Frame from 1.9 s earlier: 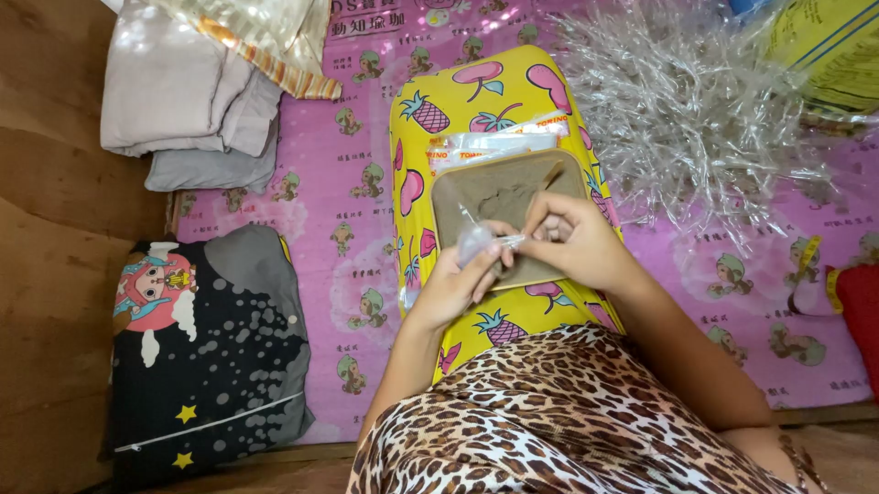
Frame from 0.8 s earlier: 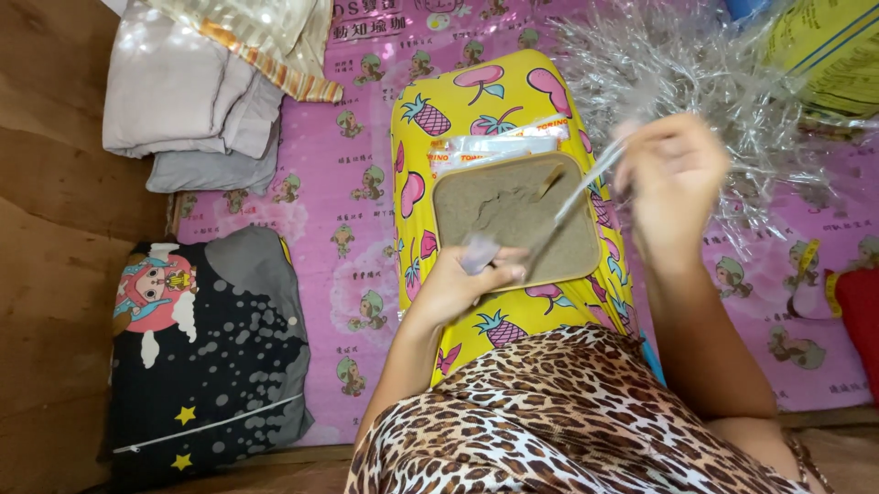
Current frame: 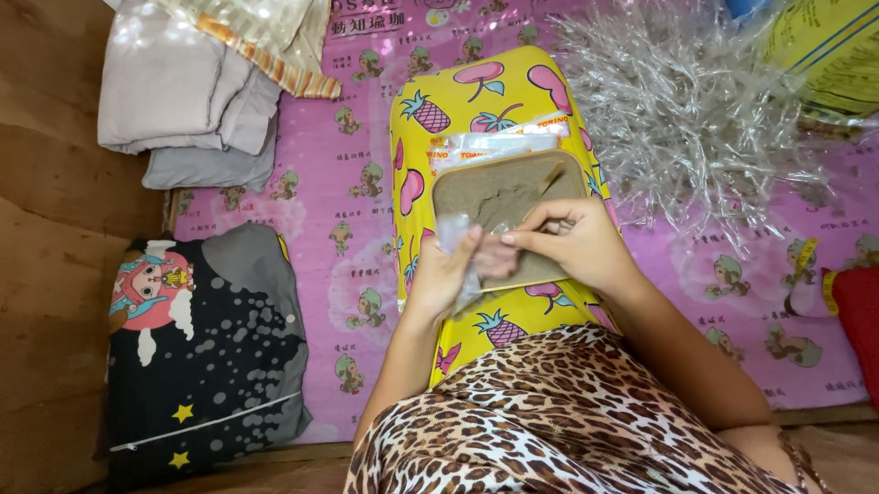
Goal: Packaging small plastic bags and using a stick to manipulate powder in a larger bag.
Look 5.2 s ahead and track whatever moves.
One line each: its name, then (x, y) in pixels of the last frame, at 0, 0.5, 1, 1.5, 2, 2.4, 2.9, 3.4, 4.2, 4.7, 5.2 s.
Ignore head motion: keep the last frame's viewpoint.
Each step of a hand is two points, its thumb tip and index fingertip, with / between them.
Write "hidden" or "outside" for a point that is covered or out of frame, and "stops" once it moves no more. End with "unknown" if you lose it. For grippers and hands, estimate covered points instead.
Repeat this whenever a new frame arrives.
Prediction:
flat wooden stick: (552, 178) (557, 172) (526, 206) (534, 207) (536, 197) (542, 188) (549, 202) (554, 226) hidden hidden hidden
bunch of small clear plastic bags: (455, 239) (448, 242) (427, 237) (447, 243) (462, 245) (457, 242) (455, 237) (467, 232) (475, 238) (475, 239) (460, 238)
small clear plastic bag: (492, 243) (475, 272) (459, 261) (473, 255) (491, 244) (490, 236) (491, 229) (493, 229) (505, 232) stops
left hand: (476, 226)/(502, 237) (485, 241)/(488, 236) (466, 229)/(471, 225) (494, 245)/(484, 230) (505, 247)/(493, 231) (499, 243)/(487, 226) (488, 241)/(483, 228) (481, 237)/(484, 226) (495, 245)/(496, 231) (485, 242)/(494, 228) (492, 239)/(490, 222)
right hand: (508, 240)/(511, 234) (541, 181)/(555, 149) (540, 180)/(532, 174) (550, 172)/(539, 166) (560, 162)/(549, 153) (575, 151)/(565, 144) (543, 199)/(535, 189) (551, 235)/(540, 226) (524, 227)/(523, 222) (516, 231)/(512, 221) (531, 223)/(534, 217)

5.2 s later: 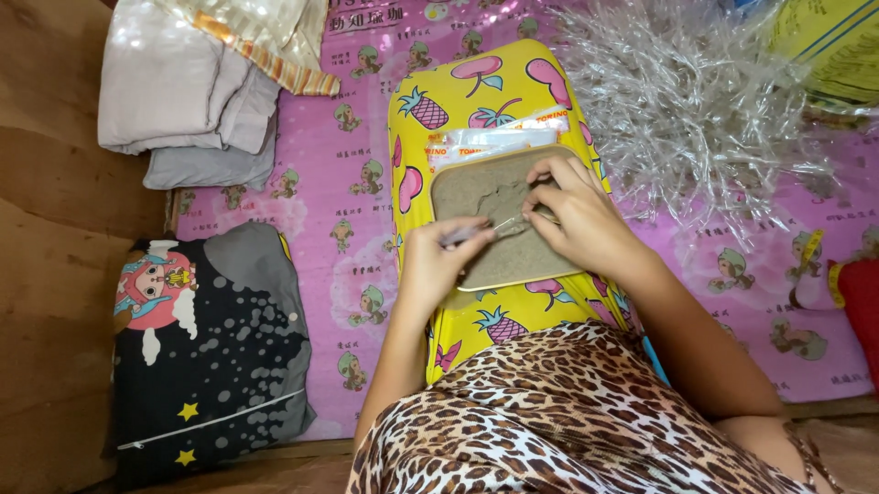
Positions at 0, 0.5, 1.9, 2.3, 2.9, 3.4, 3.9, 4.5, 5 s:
flat wooden stick: hidden hidden (548, 217) (557, 220) (536, 185) (545, 185) (525, 199) (564, 163) (566, 165)
bunch of small clear plastic bags: (460, 235) (471, 233) (464, 237) (436, 231) (444, 237) (450, 236) (460, 237) (439, 231) (443, 234)
small clear plastic bag: (505, 226) (505, 234) (497, 239) (468, 211) (471, 232) (478, 239) (486, 239) (476, 249) (484, 256)
left hand: (491, 236)/(490, 219) (501, 234)/(498, 227) (496, 236)/(499, 229) (475, 233)/(472, 225) (487, 244)/(478, 228) (485, 238)/(481, 224) (494, 233)/(493, 220) (489, 236)/(485, 223) (494, 244)/(485, 231)
right hand: (532, 219)/(534, 213) (523, 219)/(521, 214) (515, 221)/(515, 217) (576, 247)/(561, 214) (548, 181)/(543, 160) (559, 170)/(555, 146) (534, 187)/(528, 170) (586, 148)/(575, 126) (489, 239)/(482, 225)

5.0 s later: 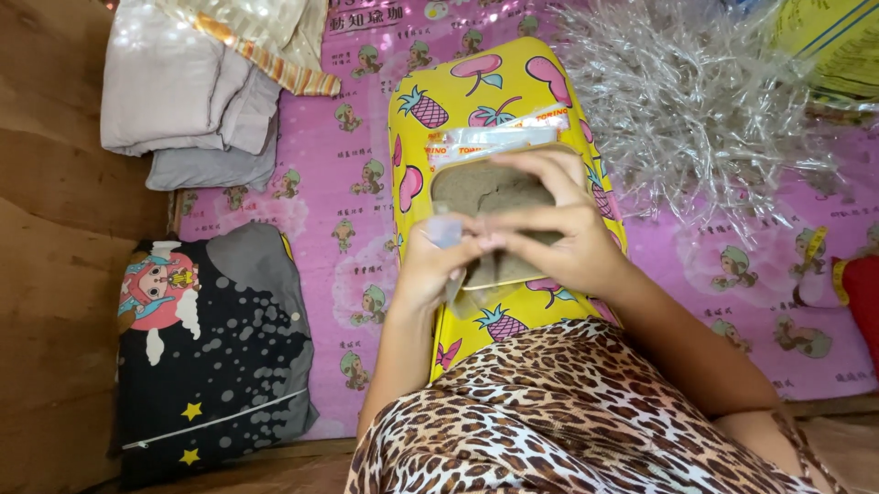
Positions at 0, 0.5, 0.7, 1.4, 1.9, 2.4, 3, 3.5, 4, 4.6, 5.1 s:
flat wooden stick: (564, 164) (566, 168) (566, 168) (566, 168) (566, 168) (566, 168) (566, 168) (566, 168) (566, 168) (543, 181) (520, 215)
bunch of small clear plastic bags: (442, 233) (481, 268) (483, 290) (477, 237) (477, 237) (472, 243) (477, 246) (465, 238) (461, 243) (413, 233) (420, 233)
small clear plastic bag: (483, 255) (503, 244) (545, 231) (486, 187) (513, 240) (530, 208) hidden hidden hidden hidden hidden
small clear plastic bag: hidden hidden hidden hidden hidden hidden hidden hidden (491, 254) (457, 261) (450, 264)
left hand: (493, 243)/(484, 230) (521, 300)/(524, 292) (513, 332)/(516, 326) (512, 234)/(528, 247) (511, 246)/(520, 249) (522, 261)/(516, 234) (488, 252)/(481, 292) (500, 243)/(512, 247) (510, 262)/(508, 252) (466, 239)/(460, 223) (472, 239)/(464, 227)
right hand: (488, 238)/(480, 224) (510, 208)/(497, 216) (604, 129)/(574, 128) (541, 212)/(512, 198) (510, 235)/(526, 227) (546, 182)/(543, 182) (731, 109)/(811, 83) (514, 236)/(512, 230) (514, 246)/(521, 240) (570, 147)/(560, 139) (539, 180)/(525, 177)

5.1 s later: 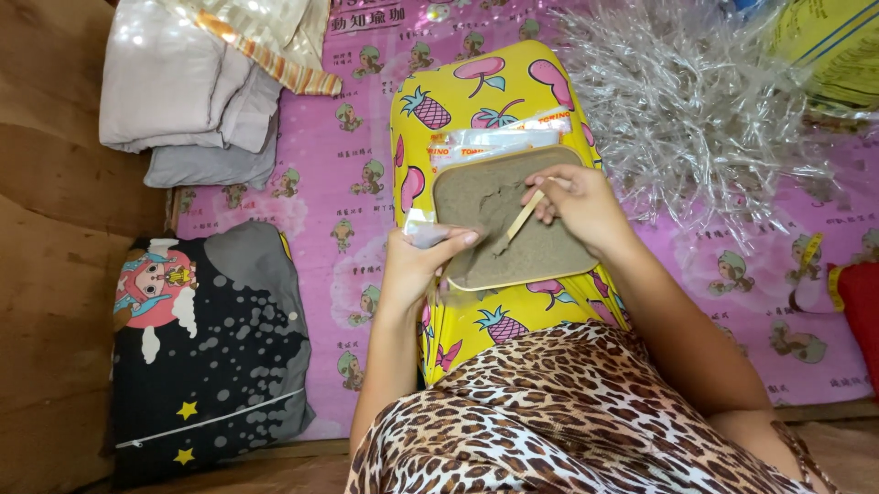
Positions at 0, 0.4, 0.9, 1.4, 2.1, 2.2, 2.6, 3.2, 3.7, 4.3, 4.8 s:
flat wooden stick: (523, 215) (554, 186) (514, 220) (543, 197) (588, 162) (595, 156) stops
bunch of small clear plastic bags: (423, 232) (443, 233) (447, 240) (408, 231) (462, 239) (473, 247) (506, 283) (517, 254) (489, 214) (492, 224) (479, 226)
small clear plastic bag: (453, 263) (471, 256) (475, 272) (455, 250) (494, 235) (500, 245) (567, 215) (556, 228) (525, 212) (530, 210) (600, 167)
left hand: (475, 239)/(467, 227) (492, 243)/(481, 223) (504, 252)/(491, 233) (455, 225)/(456, 220) (511, 253)/(518, 239) (525, 262)/(490, 276) (535, 333)/(550, 322) (560, 275)/(567, 276) (516, 215)/(536, 219) (539, 228)/(537, 216) (534, 246)/(529, 202)
right hand: (542, 181)/(528, 178) (586, 136)/(573, 128) (535, 194)/(516, 178) (548, 184)/(532, 160) (485, 253)/(462, 245) (500, 233)/(472, 224) (633, 135)/(605, 128) (572, 172)/(536, 168) (531, 213)/(555, 222) (550, 205)/(543, 209) (627, 149)/(619, 140)

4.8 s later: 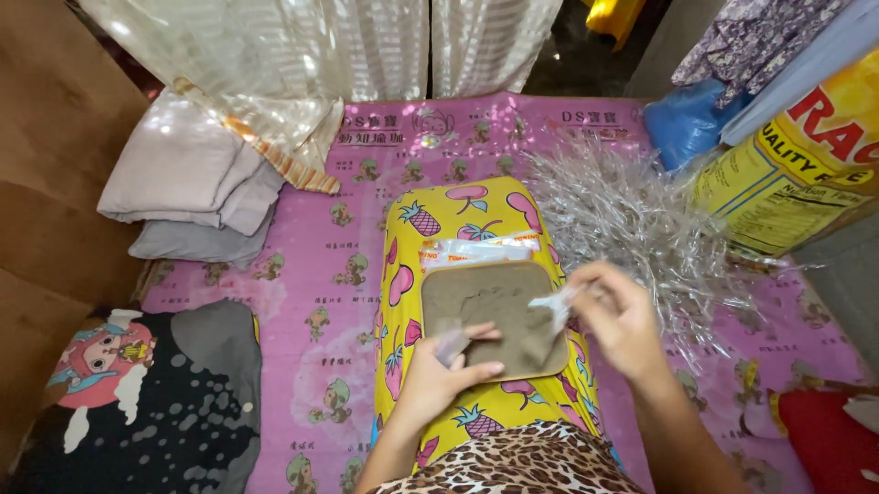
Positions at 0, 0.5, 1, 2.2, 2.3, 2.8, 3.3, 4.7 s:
flat wooden stick: (546, 302) (546, 302) (546, 302) (546, 302) (546, 302) (546, 302) hidden (514, 303)
bunch of small clear plastic bags: (450, 346) (481, 372) (475, 348) (455, 348) (447, 336) (442, 332) (440, 341) (417, 349)
small clear plastic bag: (552, 306) (559, 324) hidden hidden hidden hidden hidden hidden
small clear plastic bag: hidden hidden hidden (502, 353) (497, 336) (492, 351) (468, 377) (454, 359)
left hand: (498, 369)/(494, 328) (529, 392)/(527, 398) (490, 347)/(517, 356) (503, 359)/(499, 353) (487, 343)/(489, 348) (480, 335)/(488, 337) (484, 351)/(484, 341) (453, 362)/(457, 353)
right hand: (572, 295)/(566, 287) (594, 272)/(585, 277) (648, 272)/(687, 243) (512, 336)/(515, 329) (523, 333)/(524, 328) (508, 341)/(508, 338) (528, 324)/(528, 308) (544, 277)/(533, 270)

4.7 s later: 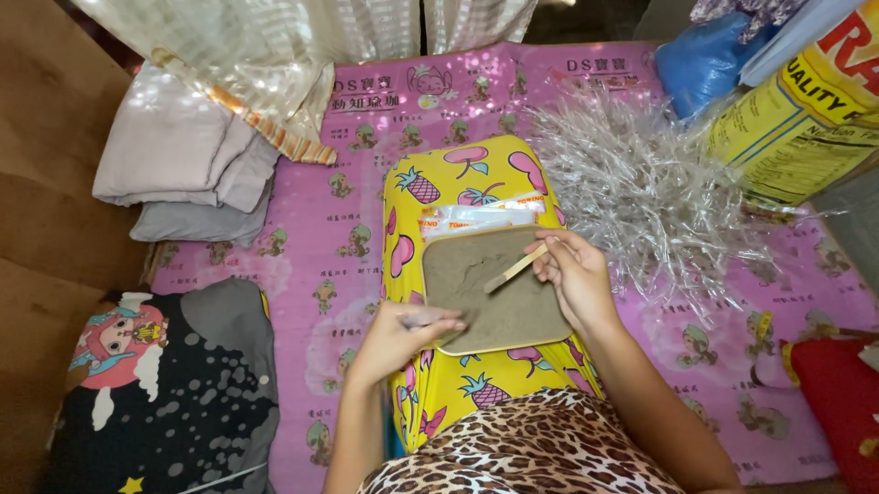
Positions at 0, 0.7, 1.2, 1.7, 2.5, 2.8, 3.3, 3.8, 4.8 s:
flat wooden stick: (518, 268) (531, 262) (518, 269) (529, 265) (541, 269) stops
bunch of small clear plastic bags: (419, 318) (439, 288) (447, 286) (436, 291) (432, 301) (459, 314) (487, 386) (502, 345) (469, 313)
small clear plastic bag: (457, 327) (467, 308) (473, 298) (462, 315) (466, 310) (481, 315) (536, 337) (534, 306) (498, 305)
left hand: (456, 330)/(459, 321) (484, 293)/(474, 278) (492, 291)/(483, 278) (479, 299)/(474, 288) (487, 321)/(479, 302) (502, 340)/(503, 315) (505, 439)/(523, 431) (539, 373)/(532, 382) (518, 334)/(510, 324)
right hand: (549, 239)/(538, 232) (573, 234)/(560, 227) (548, 246)/(534, 247) (587, 239)/(572, 244) (483, 306)/(478, 297) (489, 316)/(475, 318) (567, 238)/(550, 241) (544, 267)/(526, 265) (501, 313)/(517, 316)

